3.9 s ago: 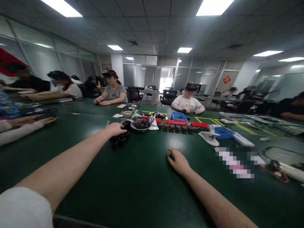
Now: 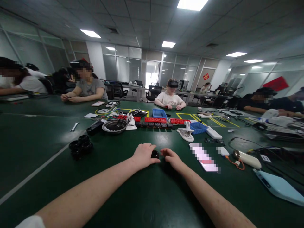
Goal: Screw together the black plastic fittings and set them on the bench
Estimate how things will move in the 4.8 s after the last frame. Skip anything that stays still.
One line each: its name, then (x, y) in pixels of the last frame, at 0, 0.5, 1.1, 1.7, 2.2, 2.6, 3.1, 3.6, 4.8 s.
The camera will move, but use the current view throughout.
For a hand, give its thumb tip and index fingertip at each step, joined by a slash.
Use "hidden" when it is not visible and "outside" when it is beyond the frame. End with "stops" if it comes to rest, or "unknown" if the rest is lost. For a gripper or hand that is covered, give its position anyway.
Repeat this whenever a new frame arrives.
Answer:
black plastic pipe fitting: (155, 155) (151, 158) (144, 157) (142, 162) (143, 159) (143, 159) (142, 159) (143, 160) (143, 162)
left hand: (160, 162)/(157, 149) (151, 165)/(152, 154) (145, 163)/(144, 154) (141, 168)/(145, 157) (142, 164)/(142, 156) (143, 165)/(145, 155) (143, 165)/(142, 156) (141, 167)/(145, 155) (143, 169)/(144, 159)
right hand: (166, 159)/(160, 152) (154, 167)/(152, 163) (144, 164)/(148, 159) (145, 172)/(144, 164) (143, 166)/(145, 158) (146, 169)/(144, 160) (142, 164)/(146, 160) (146, 170)/(144, 161) (144, 172)/(145, 163)

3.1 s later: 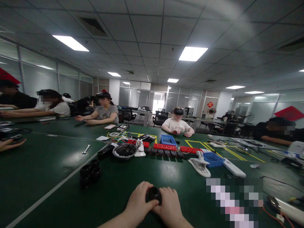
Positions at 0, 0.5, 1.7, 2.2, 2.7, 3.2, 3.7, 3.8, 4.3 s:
black plastic pipe fitting: (153, 195) (154, 197) (154, 199) (154, 198) (154, 197) (153, 198) (153, 199) (153, 197) (154, 201)
left hand: (154, 204)/(153, 191) (153, 207)/(157, 190) (155, 211)/(155, 195) (154, 207)/(155, 192) (156, 208)/(154, 193) (154, 207)/(156, 192) (154, 207)/(155, 193) (154, 205)/(154, 191) (155, 210)/(155, 195)
right hand: (153, 203)/(157, 197) (157, 213)/(155, 199) (155, 215)/(156, 202) (157, 211)/(153, 195) (154, 210)/(156, 200) (157, 212)/(155, 188) (155, 213)/(154, 203) (153, 210)/(156, 201) (156, 216)/(151, 197)

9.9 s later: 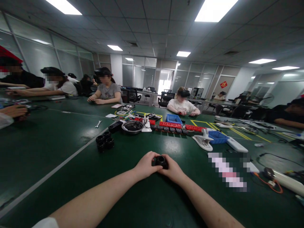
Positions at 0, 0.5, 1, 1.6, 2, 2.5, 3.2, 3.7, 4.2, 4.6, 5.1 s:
right hand: (159, 170)/(159, 159) (161, 173)/(160, 165) (160, 171)/(160, 156) (159, 168)/(163, 163) (162, 173)/(158, 160) (161, 173)/(161, 166) (162, 173)/(159, 165) (158, 167)/(162, 164) (162, 174)/(160, 167) (158, 168)/(162, 163) (161, 171)/(158, 163)

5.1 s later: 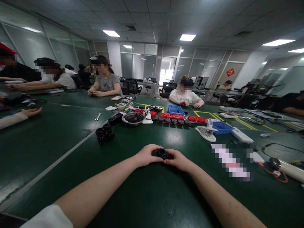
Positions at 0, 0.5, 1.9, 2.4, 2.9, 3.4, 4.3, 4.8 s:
right hand: (163, 162)/(160, 154) (160, 158)/(165, 153) (164, 160)/(160, 151) (160, 159)/(163, 152) (163, 161)/(161, 154) (161, 160)/(160, 147) (163, 160)/(161, 152) (161, 157)/(165, 153)

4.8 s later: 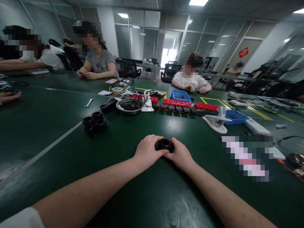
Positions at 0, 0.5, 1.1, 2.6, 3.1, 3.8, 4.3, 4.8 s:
right hand: (163, 153)/(168, 148) (167, 159)/(165, 149) (165, 158)/(163, 145) (164, 154)/(168, 150) (166, 157)/(163, 148) (164, 158)/(164, 148) (164, 156)/(166, 149) (165, 159)/(162, 148)

